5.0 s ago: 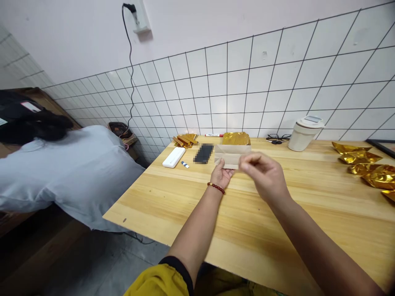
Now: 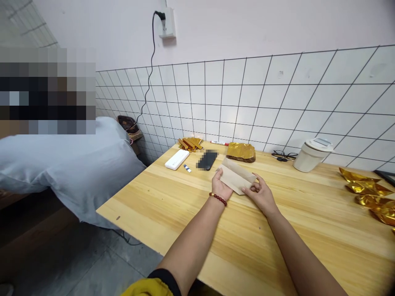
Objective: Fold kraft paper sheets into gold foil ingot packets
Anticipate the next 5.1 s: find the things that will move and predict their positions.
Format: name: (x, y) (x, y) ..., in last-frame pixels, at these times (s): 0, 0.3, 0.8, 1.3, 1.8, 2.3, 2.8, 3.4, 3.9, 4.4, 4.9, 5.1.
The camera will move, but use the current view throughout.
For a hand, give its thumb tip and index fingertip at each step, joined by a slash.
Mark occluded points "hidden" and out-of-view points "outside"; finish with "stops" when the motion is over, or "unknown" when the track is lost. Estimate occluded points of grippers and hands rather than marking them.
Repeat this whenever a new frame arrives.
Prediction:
gold foil sheet with kraft paper back: (238, 177) (235, 178) (235, 181) (235, 181) (236, 177) (242, 168) (257, 176) (245, 176) stops
left hand: (223, 169)/(225, 165) (227, 173)/(228, 168) (227, 170)/(229, 166) (221, 165)/(230, 166) (230, 168)/(233, 168) (246, 178)/(244, 177) (248, 180)/(244, 175) (239, 172)/(237, 170) (229, 166)/(233, 169) (238, 172)/(238, 172) (224, 166)/(232, 170) (223, 165)/(232, 169)
right hand: (242, 187)/(251, 173) (243, 187)/(249, 174) (245, 184)/(246, 186) (240, 188)/(242, 187) (245, 184)/(247, 186) (246, 184)/(248, 182) (256, 179)/(260, 183) (255, 180)/(254, 176) (254, 180)/(253, 179) stops

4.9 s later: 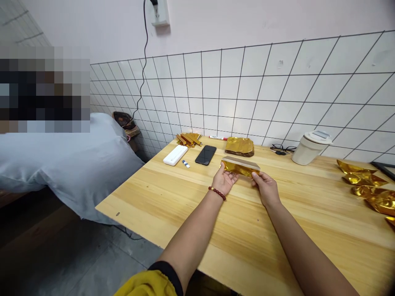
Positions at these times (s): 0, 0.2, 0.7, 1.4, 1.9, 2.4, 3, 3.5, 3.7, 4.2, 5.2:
left hand: (222, 162)/(230, 165) (221, 162)/(230, 165) (231, 167)/(230, 165) (231, 167)/(230, 164) (227, 164)/(230, 161) (237, 170)/(234, 167) (229, 165)/(230, 165) (239, 169)/(238, 168) (243, 172)/(242, 172) (221, 162)/(226, 163) (224, 161)/(228, 163)
right hand: (252, 174)/(251, 176) (250, 175)/(250, 174) (246, 180)/(246, 174) (251, 174)/(250, 181) (250, 175)/(249, 180) (252, 174)/(250, 178) (249, 176)/(248, 177) (250, 175)/(249, 175) (248, 177)/(248, 176) (249, 176)/(251, 181) (253, 174)/(254, 178)

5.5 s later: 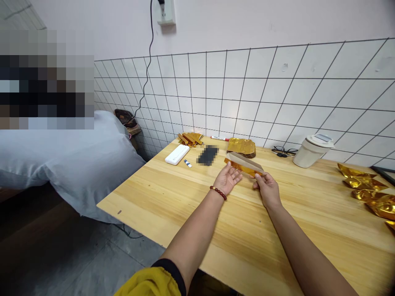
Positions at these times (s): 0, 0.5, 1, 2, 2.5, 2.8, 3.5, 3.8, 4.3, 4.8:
left hand: (230, 162)/(233, 165) (232, 168)/(231, 164) (242, 179)/(240, 165) (230, 163)/(231, 164) (232, 165)/(232, 166) (231, 164)/(232, 166) (230, 165)/(231, 166) (231, 165)/(230, 167) (233, 166)/(231, 167) (234, 166)/(232, 166)

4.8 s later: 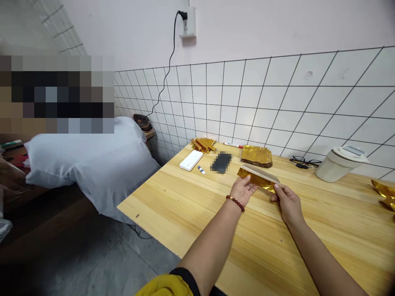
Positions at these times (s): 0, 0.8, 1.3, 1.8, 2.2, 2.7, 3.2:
gold foil sheet with kraft paper back: (258, 178) (255, 176) (248, 173) (249, 169) (251, 167) (252, 167) (249, 171)
left hand: (251, 175)/(248, 176) (245, 170)/(243, 170) (241, 167)/(240, 166) (244, 166)/(242, 162) (242, 164)/(241, 163) (238, 162)/(239, 163) (242, 166)/(240, 161)
right hand: (274, 184)/(272, 187) (277, 185)/(275, 184) (276, 185)/(277, 182) (258, 174)/(266, 165) (262, 171)/(263, 169) stops

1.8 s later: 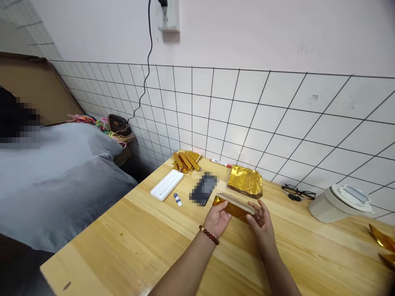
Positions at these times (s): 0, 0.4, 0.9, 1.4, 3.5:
left hand: (229, 202)/(227, 195) (227, 200)/(226, 196) (223, 196)/(223, 196) (227, 202)/(225, 192) (229, 205)/(228, 196)
right hand: (246, 215)/(256, 200) (250, 213)/(252, 205) (254, 212)/(249, 206) (252, 213)/(250, 207) unknown

